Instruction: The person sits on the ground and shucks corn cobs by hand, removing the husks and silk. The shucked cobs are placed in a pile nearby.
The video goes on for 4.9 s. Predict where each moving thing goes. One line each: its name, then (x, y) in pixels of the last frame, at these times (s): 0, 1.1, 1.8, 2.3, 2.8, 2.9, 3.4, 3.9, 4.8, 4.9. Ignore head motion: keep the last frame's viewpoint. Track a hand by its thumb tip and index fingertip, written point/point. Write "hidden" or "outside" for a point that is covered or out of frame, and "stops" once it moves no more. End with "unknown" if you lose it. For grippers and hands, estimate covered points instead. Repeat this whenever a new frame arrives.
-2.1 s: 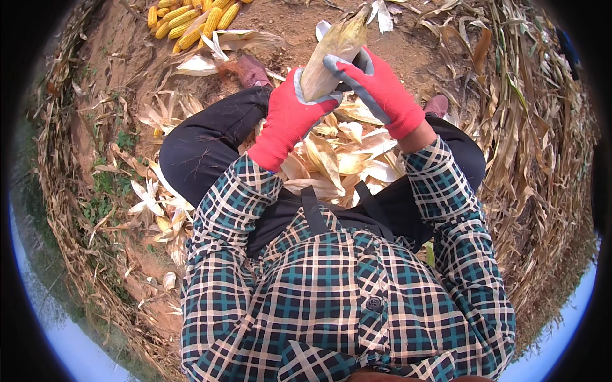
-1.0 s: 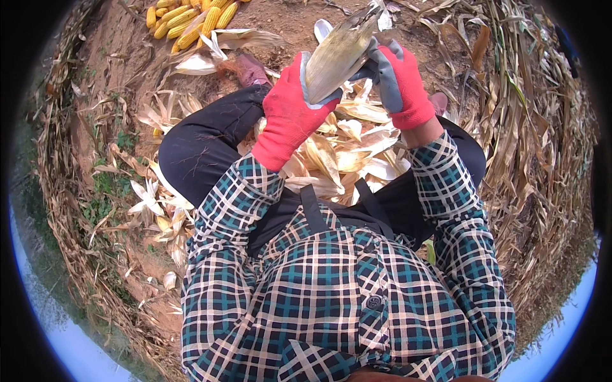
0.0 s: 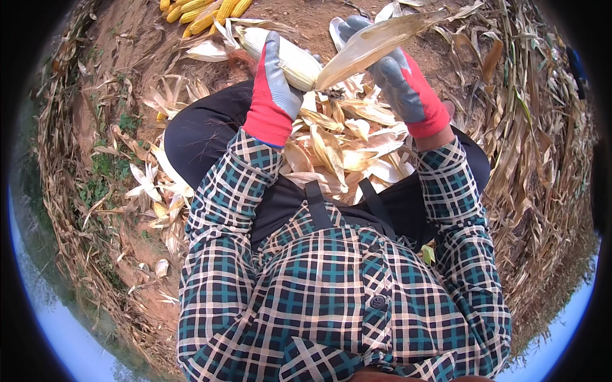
ear of corn: (283, 59) (316, 59) (335, 66) (335, 75) (339, 80) (335, 84) (342, 76) (300, 62) (307, 71) (315, 72)
left hand: (269, 37)/(289, 41) (310, 53)/(322, 52) (341, 73)/(334, 60) (344, 75)/(337, 67) (342, 79)/(341, 69) (332, 65)/(347, 67) (334, 65)/(355, 68) (293, 49)/(309, 44) (293, 50)/(317, 48) (300, 54)/(321, 50)
right hand: (388, 58)/(358, 27) (347, 62)/(341, 52) (354, 66)/(352, 58) (358, 62)/(352, 59) (365, 65)/(361, 74) (371, 62)/(365, 76) (386, 53)/(377, 66) (348, 78)/(349, 48) (333, 90)/(335, 48) (320, 103)/(331, 51)

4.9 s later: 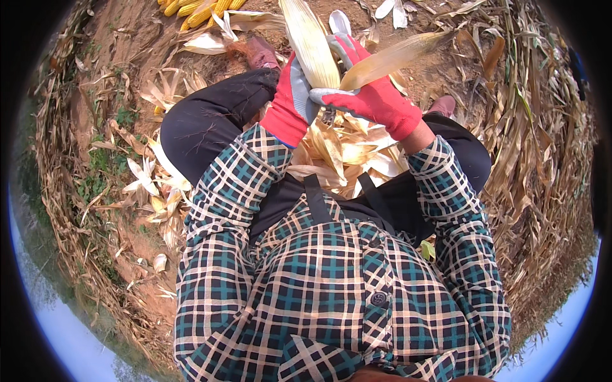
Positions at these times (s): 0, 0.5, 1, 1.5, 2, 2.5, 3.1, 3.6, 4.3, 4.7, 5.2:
ear of corn: (316, 65) (321, 68) (336, 66) (331, 63) (327, 65) (336, 68) (356, 84) (351, 68) (348, 62) (336, 63) (284, 55)
left hand: (301, 46)/(322, 43) (312, 61)/(324, 52) (319, 56)/(339, 51) (313, 45)/(338, 39) (302, 42)/(335, 34) (323, 53)/(344, 49) (362, 98)/(357, 80) (363, 98)/(343, 71) (366, 90)/(349, 55) (350, 73)/(349, 62) (263, 24)/(288, 25)
right hand: (321, 95)/(333, 43) (332, 72)/(321, 83) (387, 61)/(393, 98) (452, 40)/(384, 13) (443, 33)/(369, 12) (412, 32)/(366, 29) (362, 55)/(365, 43) (377, 40)/(370, 42) (402, 37)/(380, 33) (398, 44)/(375, 44) (320, 119)/(335, 147)

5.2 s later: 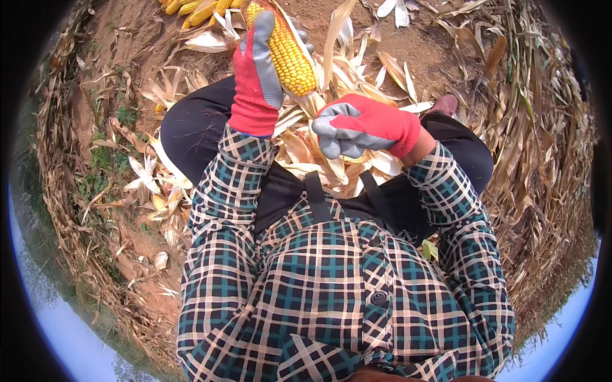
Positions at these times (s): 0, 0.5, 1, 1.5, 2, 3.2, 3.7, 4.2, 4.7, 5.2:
ear of corn: (285, 53) (288, 42) (309, 55) (309, 58) (310, 69) (304, 71) (358, 61) (449, 40) (424, 38) (377, 52)
left hand: (263, 21)/(289, 22) (290, 24)/(279, 22) (292, 33)/(300, 33) (278, 29)/(291, 34) (267, 25)/(285, 28) (240, 21)/(268, 32) (250, 21)/(278, 52) (283, 28)/(316, 39) (349, 63)/(348, 46) (379, 104)/(366, 78)
right hand: (321, 117)/(337, 146) (334, 80)/(343, 46) (306, 104)/(321, 74) (311, 108)/(318, 62) (323, 128)/(320, 84) (301, 119)/(304, 77) (371, 43)/(342, 44) (474, 31)/(456, 18) (427, 34)/(419, 18) (374, 42)/(365, 29)

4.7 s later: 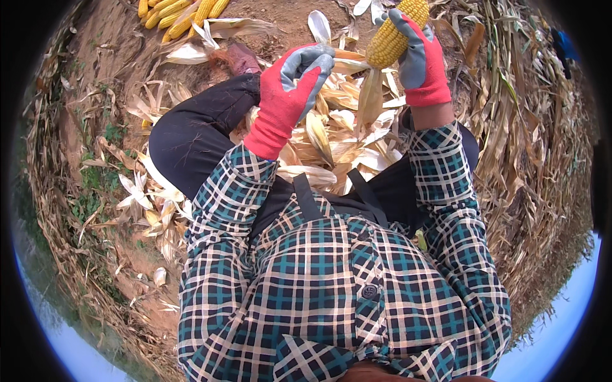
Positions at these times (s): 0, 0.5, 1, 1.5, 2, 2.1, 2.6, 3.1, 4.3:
ear of corn: (396, 33) (350, 51) (303, 106) (389, 45) outside outside hidden hidden hidden
left hand: (324, 65)/(322, 48) (358, 102)/(344, 77) (360, 122)/(349, 91) (344, 74)/(359, 73) outside outside outside outside (365, 10)/outside
right hand: (400, 29)/(391, 14) (346, 42)/(337, 31) (298, 122)/(300, 81) (396, 18)/(367, 25) (393, 21)/(375, 16) (369, 35)/(357, 31) (432, 50)/(409, 39) (493, 113)/(498, 119) (385, 191)/(385, 190)

